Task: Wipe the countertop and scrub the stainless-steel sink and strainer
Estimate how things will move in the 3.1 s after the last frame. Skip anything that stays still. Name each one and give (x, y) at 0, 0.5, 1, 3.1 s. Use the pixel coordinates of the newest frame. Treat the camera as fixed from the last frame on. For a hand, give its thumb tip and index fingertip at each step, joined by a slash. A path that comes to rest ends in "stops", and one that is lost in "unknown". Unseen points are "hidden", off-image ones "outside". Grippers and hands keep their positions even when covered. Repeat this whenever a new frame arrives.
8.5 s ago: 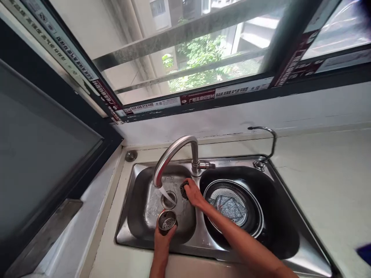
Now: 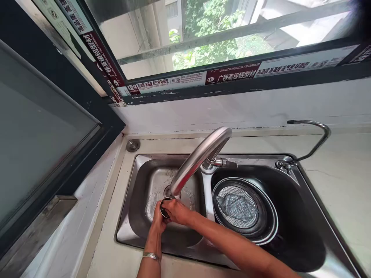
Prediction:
stainless-steel sink strainer basket: (165, 208) (165, 206) (164, 203) (162, 199)
steel wool scrubber: (166, 211) (165, 205) (186, 204) (188, 194)
right hand: (168, 212)/(163, 211) (170, 201)/(166, 203) (184, 198)/(180, 200) (223, 164)/(227, 171)

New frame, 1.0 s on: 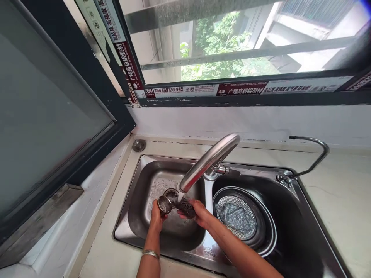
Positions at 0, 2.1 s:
steel wool scrubber: (185, 208) (188, 199)
right hand: (185, 201)/(180, 203) (226, 171)/(230, 178)

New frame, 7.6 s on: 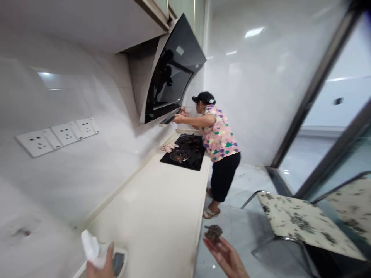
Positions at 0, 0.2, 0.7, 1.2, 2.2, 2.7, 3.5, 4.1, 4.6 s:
steel wool scrubber: (213, 233) (218, 237) (188, 240) (165, 237) (162, 214) (166, 217) (171, 221) stops
white spray bottle: (107, 259) (118, 253) (128, 249) (128, 248) (138, 255) (141, 258) (142, 258) stops
left hand: (113, 241)/(105, 254) (120, 241)/(117, 241) (132, 242)/(129, 234) (112, 234)/(121, 228) (147, 234)/(147, 233) (153, 237)/(152, 236) (160, 234)/(155, 250) (165, 232)/(155, 252) (165, 233)/(159, 250)
right hand: (220, 239)/(217, 237) (221, 240)/(217, 238) (192, 241)/(192, 238) (169, 235)/(169, 233) (167, 214)/(167, 208) (169, 219)/(171, 212) (175, 222)/(177, 216) (175, 224)/(176, 219) (177, 223)/(178, 217)

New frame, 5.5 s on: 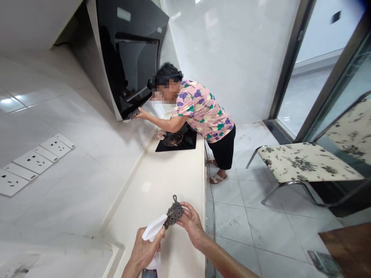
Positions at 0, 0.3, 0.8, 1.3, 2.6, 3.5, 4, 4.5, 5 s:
steel wool scrubber: (174, 213) (174, 214) (176, 212) (175, 216) (169, 221) (182, 223) (184, 214) (195, 202) (188, 195)
white spray bottle: (152, 253) (152, 256) (153, 261) (152, 262) (144, 256) hidden hidden hidden (171, 218)
left hand: (165, 227)/(163, 243) (163, 229)/(162, 245) (165, 234)/(163, 250) (164, 235)/(161, 254) (153, 238)/(151, 254) unknown
right hand: (178, 213)/(180, 205) (178, 214)/(181, 205) (181, 214)/(183, 207) (179, 217)/(182, 210) (174, 222)/(177, 213) (186, 225)/(189, 215) (189, 217)/(191, 208) (199, 205)/(202, 199) (191, 195)/(194, 191)

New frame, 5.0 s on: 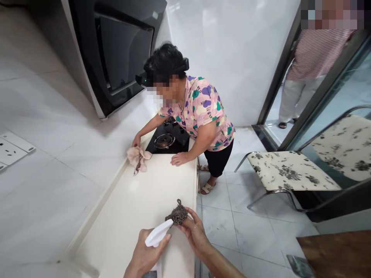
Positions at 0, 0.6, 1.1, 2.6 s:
steel wool scrubber: (179, 215) (168, 215) (169, 254) hidden
white spray bottle: (157, 251) (122, 251) outside hidden
left hand: (169, 235)/(163, 251) (113, 232)/(119, 245) (61, 266)/outside unknown
right hand: (182, 217)/(185, 209) (173, 217)/(175, 210) (175, 251)/(175, 243) unknown

